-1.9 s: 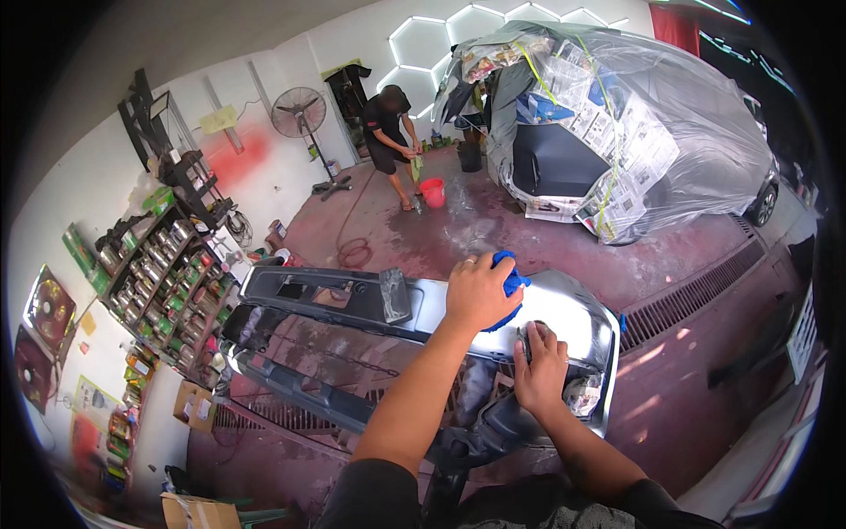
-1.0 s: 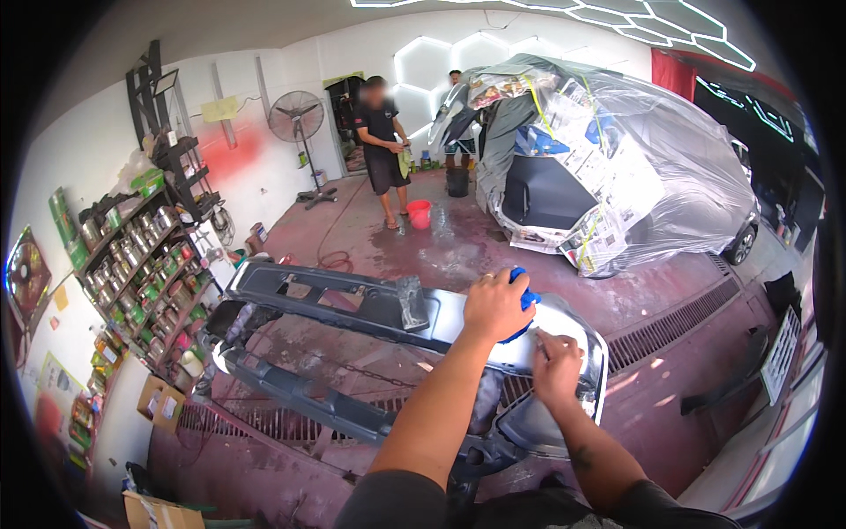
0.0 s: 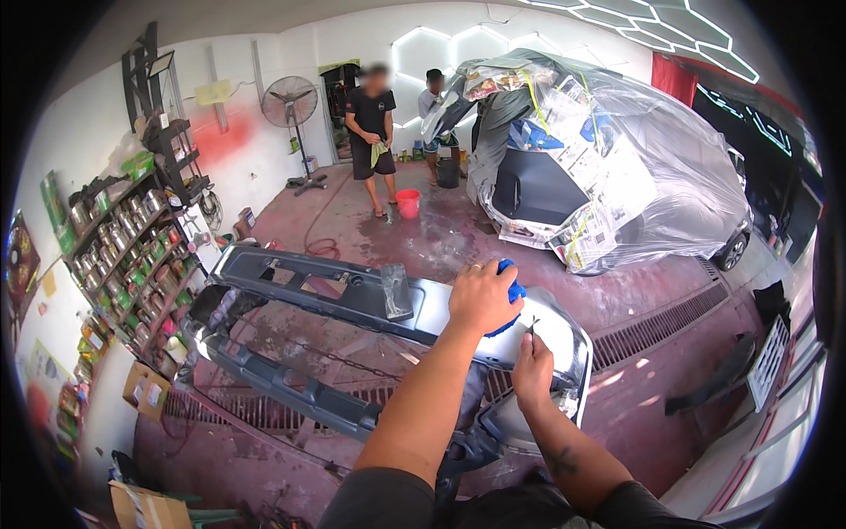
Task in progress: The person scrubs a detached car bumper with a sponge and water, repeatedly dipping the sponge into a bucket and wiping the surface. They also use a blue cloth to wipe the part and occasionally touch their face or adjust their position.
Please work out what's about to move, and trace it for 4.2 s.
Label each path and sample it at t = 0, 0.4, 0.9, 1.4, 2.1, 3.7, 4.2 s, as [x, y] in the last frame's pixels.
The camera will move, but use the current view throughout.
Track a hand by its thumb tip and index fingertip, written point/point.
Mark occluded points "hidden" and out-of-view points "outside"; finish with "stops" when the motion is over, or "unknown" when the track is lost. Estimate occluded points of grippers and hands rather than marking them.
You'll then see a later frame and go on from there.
blue cloth: [510, 292] [510, 293] [469, 297] [535, 341] [452, 305] [494, 304] [494, 304]
black sanding block: [531, 333] [568, 323] [606, 312] [616, 372] [655, 397] [639, 444] [632, 430]
worn dark sandpaper sheet: hidden hidden [598, 313] [609, 374] [651, 397] [633, 454] [631, 456]
left hand: [514, 297]/[509, 276] [517, 302]/[514, 274] [520, 315]/[517, 303] [574, 362]/[576, 354] [491, 303]/[468, 281] [625, 457]/[615, 443] [636, 447]/[629, 441]
right hand: [526, 337]/[520, 341] [544, 367]/[534, 354] [600, 309]/[596, 312] [616, 372]/[613, 376] [656, 398]/[658, 395] [652, 436]/[647, 435] [646, 437]/[627, 443]

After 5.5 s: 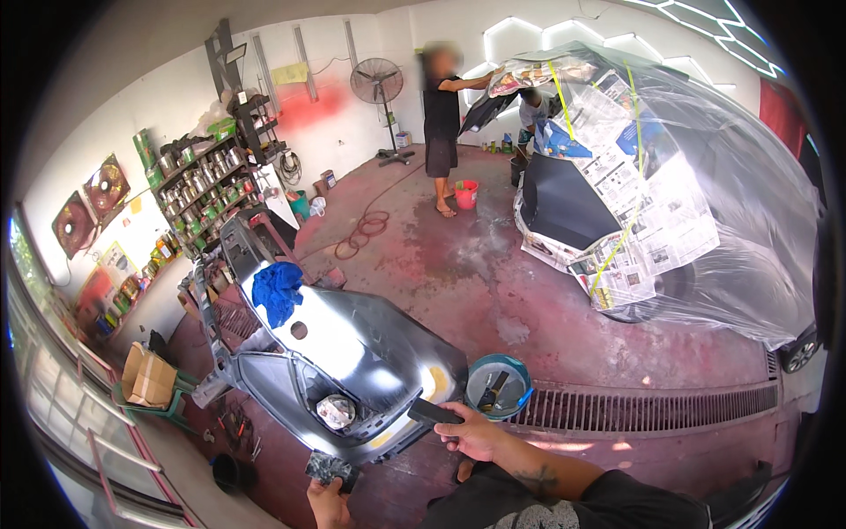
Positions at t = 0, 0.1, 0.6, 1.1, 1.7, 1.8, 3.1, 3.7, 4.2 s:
blue cloth: [278, 290] [278, 290] [278, 290] [278, 290] [278, 290] [278, 290] [278, 290] [289, 292] [415, 376]
black sanding block: [435, 413] [442, 410] [469, 400] [438, 414] [441, 336] [436, 341] [395, 380] [576, 467] [603, 443]
worn dark sandpaper sheet: [332, 471] [319, 471] [322, 457] [371, 431] [400, 324] [399, 325] [386, 383] hidden hidden
left hand: [338, 479]/[328, 464] [327, 479]/[316, 468] [332, 472]/[308, 446] [373, 451]/[359, 431] [406, 358]/[397, 331] [403, 358]/[393, 332] [405, 388]/[399, 370] [296, 304]/[284, 276] [407, 384]/[408, 366]
right hand: [436, 420]/[432, 412] [442, 416]/[436, 412] [472, 400]/[466, 388] [437, 423]/[431, 390] [448, 357]/[434, 317] [441, 363]/[424, 325] [412, 393]/[390, 363] [566, 479]/[581, 461] [598, 457]/[605, 437]

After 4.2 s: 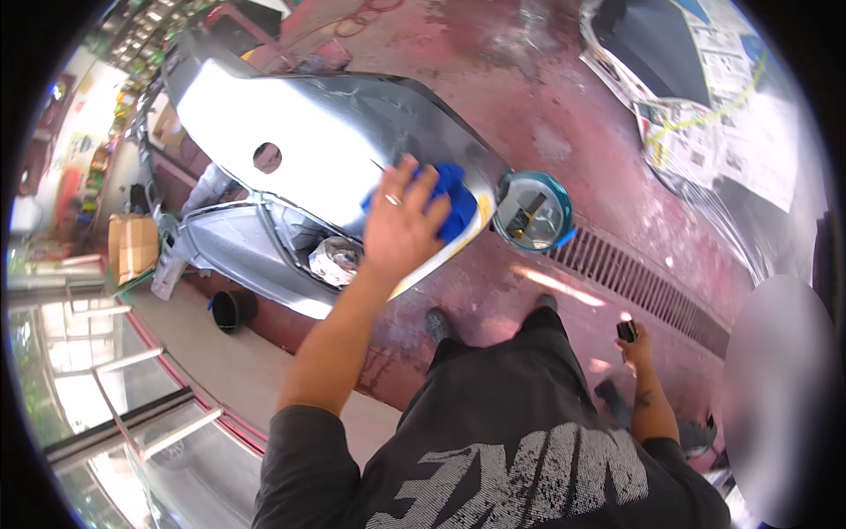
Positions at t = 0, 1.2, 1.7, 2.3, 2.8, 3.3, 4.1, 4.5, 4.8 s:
blue cloth: [444, 201] [528, 219] stops
black sanding block: [627, 331] [525, 211] [521, 194] [521, 197] [515, 195] [483, 207] [489, 184] [480, 196] [474, 199]
left hand: [439, 224]/[444, 199] [461, 275]/[451, 248] [455, 270]/[437, 247] [440, 262]/[433, 247] [433, 254]/[429, 239] [442, 251]/[437, 237] [453, 245]/[448, 234] [448, 248]/[444, 236] [443, 250]/[443, 238]
right hand: [618, 344]/[631, 324] [532, 218]/[525, 199] [521, 201]/[524, 185] [515, 203]/[520, 191] [512, 203]/[512, 193] [474, 216]/[486, 190] [482, 191]/[495, 167] [475, 203]/[485, 179] [468, 206]/[479, 183]

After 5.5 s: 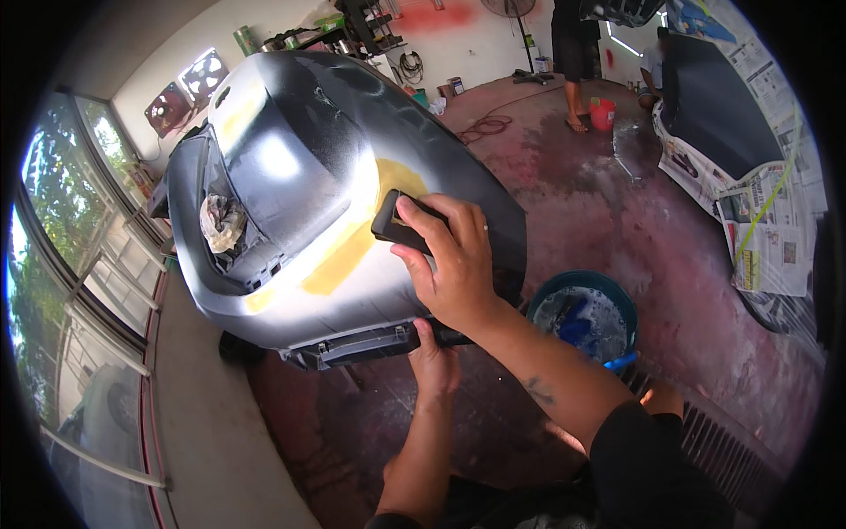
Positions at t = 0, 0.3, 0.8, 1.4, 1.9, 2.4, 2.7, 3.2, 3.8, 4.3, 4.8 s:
black sanding block: [406, 224] [446, 248] [454, 206] [468, 193] [443, 258] [424, 219] [585, 302] [583, 332] [607, 316] [588, 322] [591, 318]
left hand: [413, 320]/[426, 303] [416, 319]/[429, 300] [424, 316]/[434, 304] [426, 318]/[432, 306] [420, 314]/[428, 302] [422, 317]/[427, 303] [437, 340]/[448, 335] [423, 276]/[420, 216] [412, 228]/[385, 156] [448, 357]/[454, 316] [404, 375]/[404, 375]
right hand: [399, 248]/[401, 202] [426, 263]/[457, 221] [434, 215]/[468, 178] [451, 197]/[484, 167] [426, 271]/[454, 231] [416, 240]/[435, 190] [578, 302]/[593, 285] [582, 340]/[593, 320] [598, 318]/[622, 306] [588, 329]/[603, 306] [587, 324]/[602, 307]

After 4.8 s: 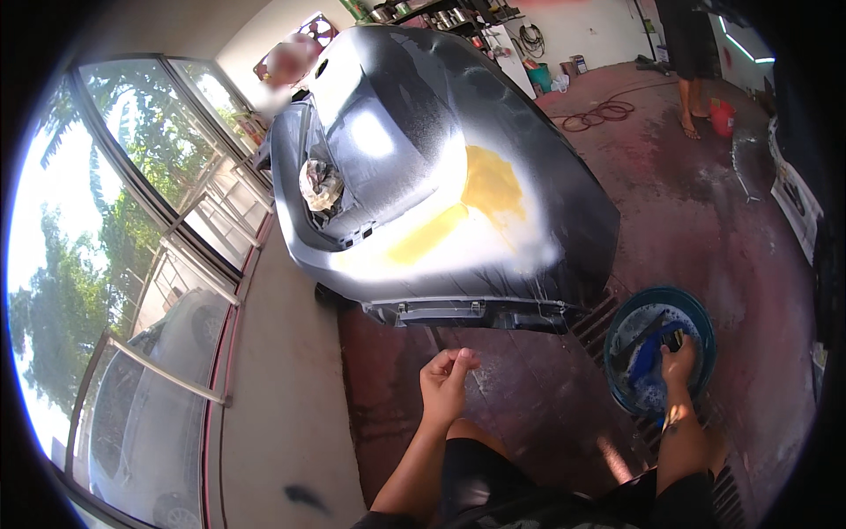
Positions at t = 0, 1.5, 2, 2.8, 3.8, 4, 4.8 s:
black sanding block: [673, 341] [673, 403] [570, 195] [509, 203] [505, 201] [505, 205] [509, 221]
left hand: [472, 353]/[474, 352] [444, 343]/[455, 332] [456, 354]/[463, 355] [468, 344]/[481, 342] [466, 333]/[485, 331] [459, 338]/[476, 339] [449, 348]/[460, 350]
right hand: [668, 347]/[687, 333] [675, 376]/[684, 387] [544, 195]/[596, 195] [483, 211]/[532, 191] [495, 233]/[517, 179] [500, 233]/[514, 177] [509, 256]/[527, 197]

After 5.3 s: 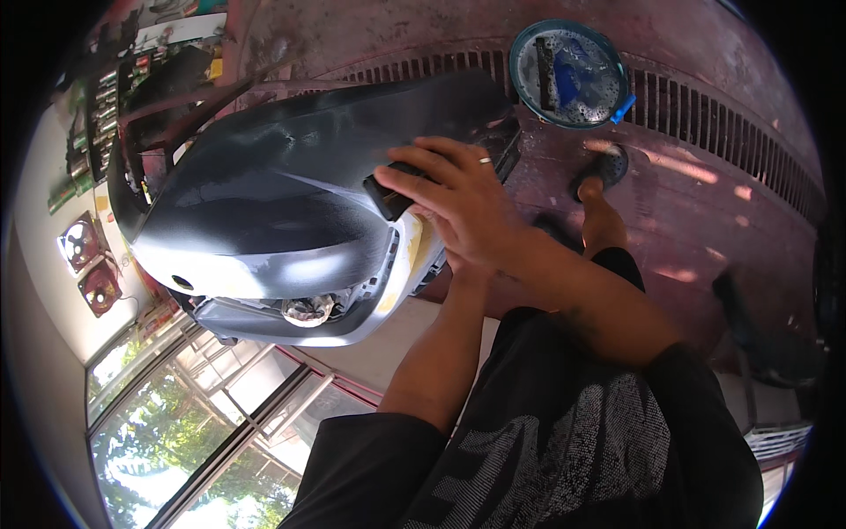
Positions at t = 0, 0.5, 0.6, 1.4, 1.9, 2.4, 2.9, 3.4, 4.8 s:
black sanding block: [393, 192] [433, 174] [360, 205] [378, 209] [440, 182] [495, 212] [439, 272] [496, 166] [414, 172]
right hand: [420, 202]/[385, 171] [447, 195]/[425, 156] [400, 223]/[364, 188] [397, 223]/[361, 199] [450, 200]/[432, 164] [492, 229]/[498, 159] [448, 294]/[413, 185] [486, 182]/[514, 131] [422, 192]/[411, 145]

